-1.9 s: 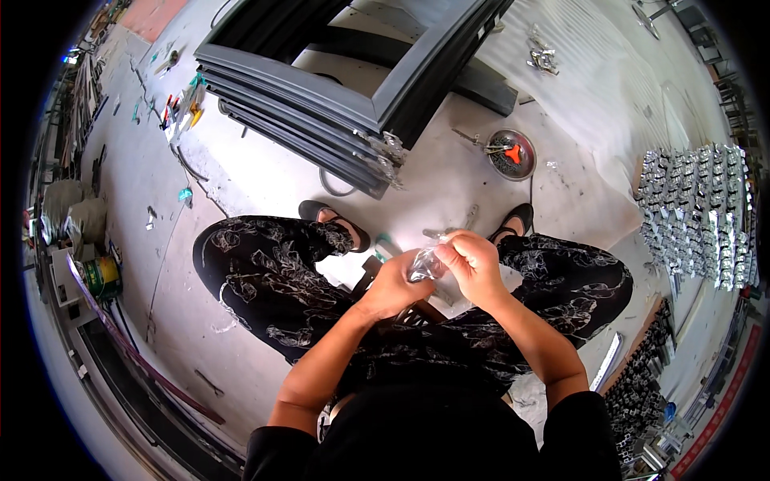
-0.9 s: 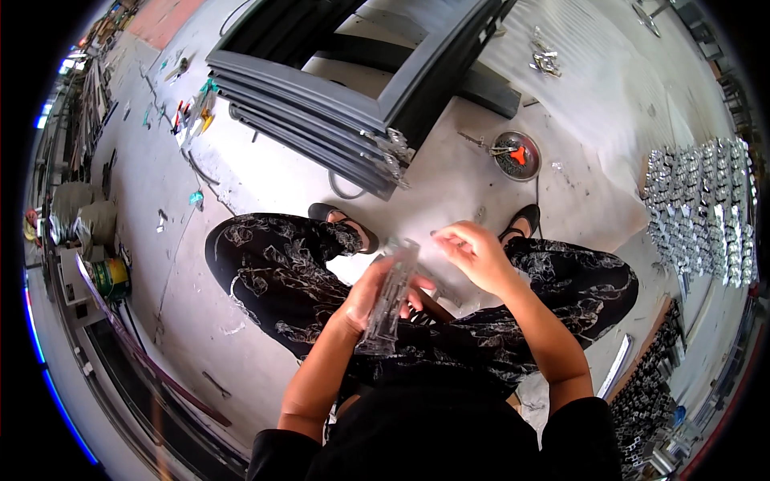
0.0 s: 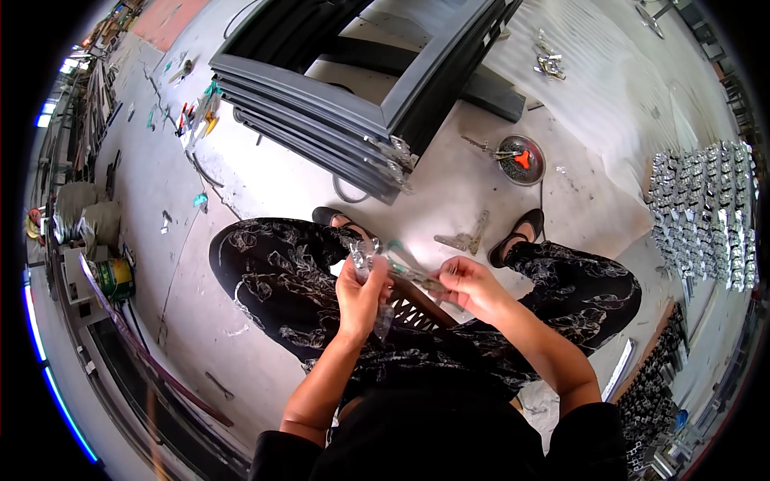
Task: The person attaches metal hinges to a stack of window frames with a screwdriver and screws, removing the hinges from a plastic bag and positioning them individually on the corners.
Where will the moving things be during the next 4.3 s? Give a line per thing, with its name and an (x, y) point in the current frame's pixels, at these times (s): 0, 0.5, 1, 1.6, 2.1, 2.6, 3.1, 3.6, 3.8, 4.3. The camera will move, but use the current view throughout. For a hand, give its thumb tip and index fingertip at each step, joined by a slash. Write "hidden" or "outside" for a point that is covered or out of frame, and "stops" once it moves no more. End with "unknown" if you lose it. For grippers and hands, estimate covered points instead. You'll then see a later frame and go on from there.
silver folding metal hinge: (421, 280) (420, 288) (452, 264) (462, 246) (465, 231) (470, 232) (468, 212) stops
silver folding metal hinge: (367, 271) (393, 279) (375, 280) (387, 297) (397, 291) (405, 282) (425, 297) (433, 272) (436, 265) (432, 283)
clear plastic bag: (373, 286) (394, 285) (381, 295) (388, 301) (400, 297) (407, 289) (426, 302) (434, 272) (436, 266) (428, 288)
left hand: (387, 262)/(382, 262) (415, 272)/(408, 268) (396, 272)/(389, 276) (383, 260)/(389, 270) (377, 255)/(403, 262) (382, 251)/(405, 254) (415, 260)/(433, 266) (428, 272)/(427, 254) (441, 281)/(436, 259) (439, 269)/(448, 282)
right hand: (443, 274)/(437, 272) (424, 281)/(427, 274) (496, 210)/(480, 215) (476, 225)/(477, 227) (468, 212)/(472, 212) (458, 211)/(466, 208) (422, 247)/(431, 249) (458, 231)/(453, 220) (448, 253)/(447, 241) (450, 273)/(451, 272)

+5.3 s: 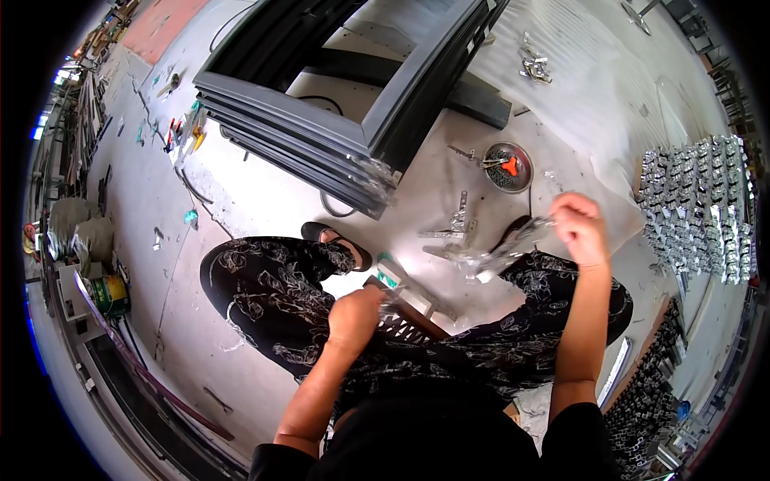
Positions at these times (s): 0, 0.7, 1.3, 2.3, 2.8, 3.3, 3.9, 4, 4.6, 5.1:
silver folding metal hinge: (515, 247) (500, 275) (499, 287) (515, 287) (474, 301) (476, 278) (458, 270) (452, 274) (410, 234) (408, 228)
clear plastic bag: (463, 260) (454, 310) (466, 319) (413, 286) hidden hidden hidden hidden hidden hidden
left hand: (376, 296)/(373, 299) (467, 321)/(465, 275) (452, 328)/(447, 317) (404, 302)/(404, 284) (474, 273)/(473, 264) (427, 255)/(421, 252) (381, 265)/(374, 267) (370, 267)/(364, 269) (222, 237)/(214, 234) (216, 241)/(212, 243)
right hand: (563, 213)/(559, 211) (536, 229)/(529, 233) (531, 228)/(521, 239) (552, 221)/(536, 229) (475, 244)/(478, 258) (479, 217)/(482, 226) (484, 245)/(477, 236) (454, 289)/(444, 268) (420, 243)/(422, 237) (419, 242)/(417, 233)

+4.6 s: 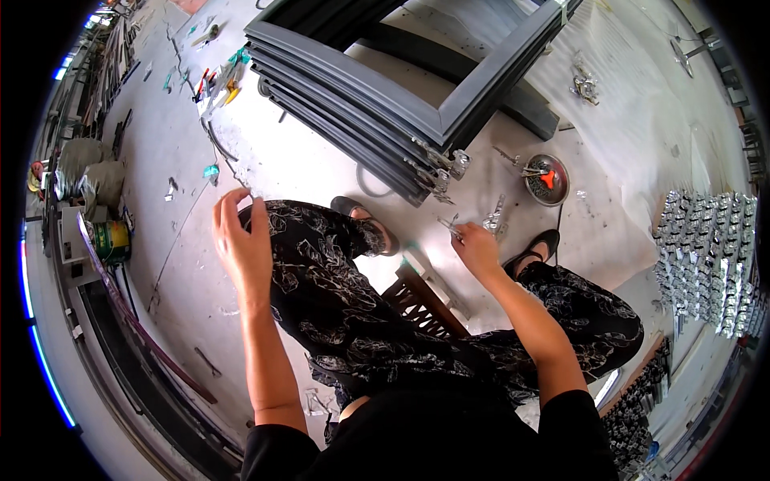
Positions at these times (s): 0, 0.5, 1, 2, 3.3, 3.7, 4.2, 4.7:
orange-handled screwdriver: (546, 179) (546, 179) (546, 179) (546, 179) (504, 171) (475, 173) (453, 173) (451, 173)
silver folding metal hinge: (451, 228) (448, 222) (434, 217) (422, 205) (422, 205) (422, 205) hidden hidden
left hand: (258, 202)/(247, 196) (248, 204)/(241, 205) (248, 200)/(241, 202) (251, 195)/(244, 199) (295, 148)/(293, 145) (428, 127)/(432, 95) (437, 142)/(434, 96) (433, 142)/(435, 93)
right hand: (454, 239)/(456, 233) (451, 237)/(451, 228) (439, 237)/(437, 229) (435, 217)/(433, 215) (508, 174)/(509, 168) (473, 182)/(482, 174) (460, 184)/(469, 179) (462, 192)/(469, 184)

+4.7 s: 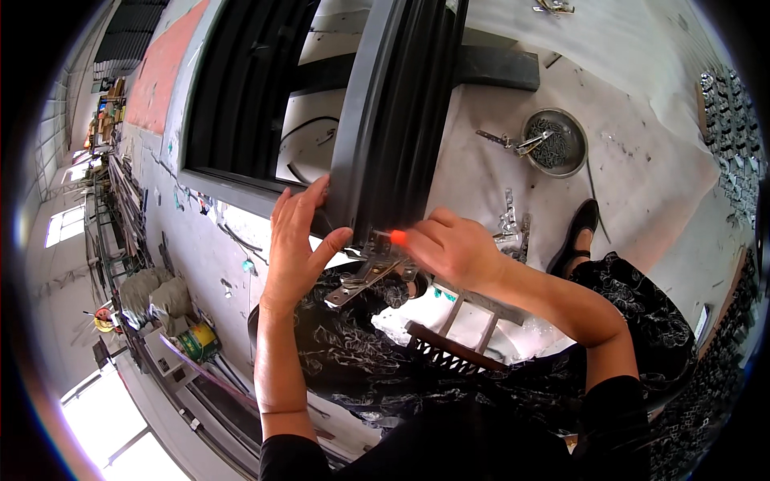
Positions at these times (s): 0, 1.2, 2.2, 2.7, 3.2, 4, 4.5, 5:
orange-handled screwdriver: (401, 238) (411, 232) (417, 237) (420, 235) (432, 232) (396, 246) (387, 241) (400, 241)
left hand: (353, 231)/(326, 177) (348, 238)/(330, 176) (372, 239)/(340, 181) (363, 237)/(337, 179) (350, 252)/(327, 185) (363, 247)/(315, 191) (363, 241)/(318, 189) (361, 241)/(320, 190)
right hand: (421, 254)/(422, 245) (414, 248)/(417, 224) (415, 239)/(439, 240) (426, 210)/(421, 242) (423, 246)/(441, 245) (400, 257)/(421, 250) (403, 256)/(419, 249) (392, 242)/(414, 251)

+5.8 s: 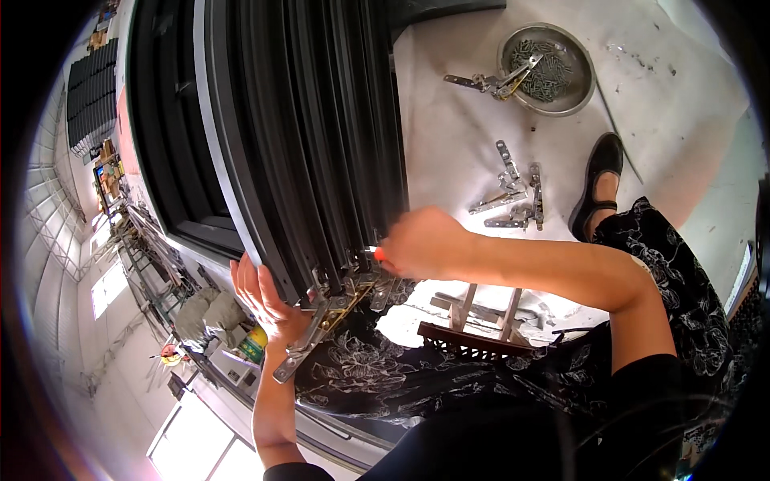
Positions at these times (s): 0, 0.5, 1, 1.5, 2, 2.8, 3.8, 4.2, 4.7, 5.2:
orange-handled screwdriver: (381, 254) (373, 255) (372, 255) (376, 253) (390, 259) (415, 232) (397, 236) (396, 236) (404, 230) (406, 241)
right hand: (389, 266)/(407, 255) (381, 268)/(398, 256) (391, 268)/(398, 258) (372, 264)/(396, 255) (371, 247)/(393, 266) (415, 241)/(436, 236) (410, 246)/(422, 239) (410, 259)/(421, 248) (396, 235)/(410, 237) (394, 230)/(404, 247)

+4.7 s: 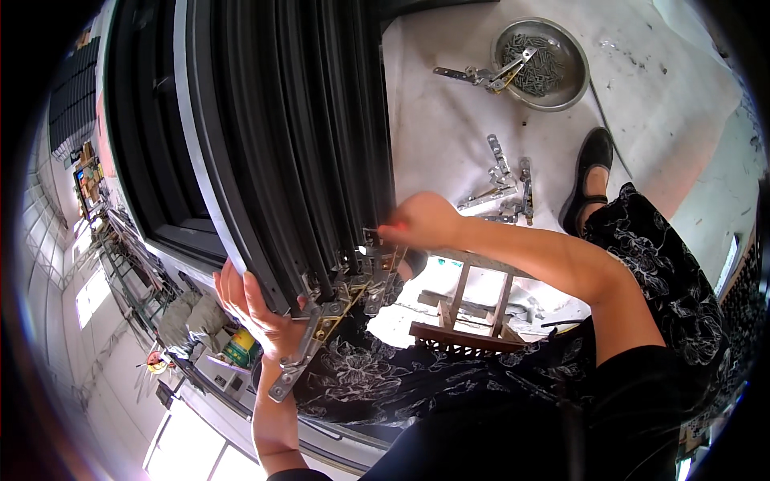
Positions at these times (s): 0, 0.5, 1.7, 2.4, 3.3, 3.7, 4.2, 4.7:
orange-handled screwdriver: (392, 228) (394, 240) (394, 234) (397, 230) (488, 190) (541, 148) (550, 214) (482, 232)
left hand: (298, 284)/(249, 274) (300, 287)/(248, 277) (278, 292)/(244, 275) (283, 289)/(234, 291) (307, 268)/(252, 255) (302, 298)/(261, 287) (314, 409)/(296, 404) (323, 391)/(302, 388)
right hand: (383, 234)/(398, 235) (382, 228)/(392, 246) (409, 244)/(416, 240) (396, 234)/(409, 237) (489, 213)/(499, 205) (546, 161)/(559, 142) (542, 229)/(562, 202) (458, 240)/(473, 237)

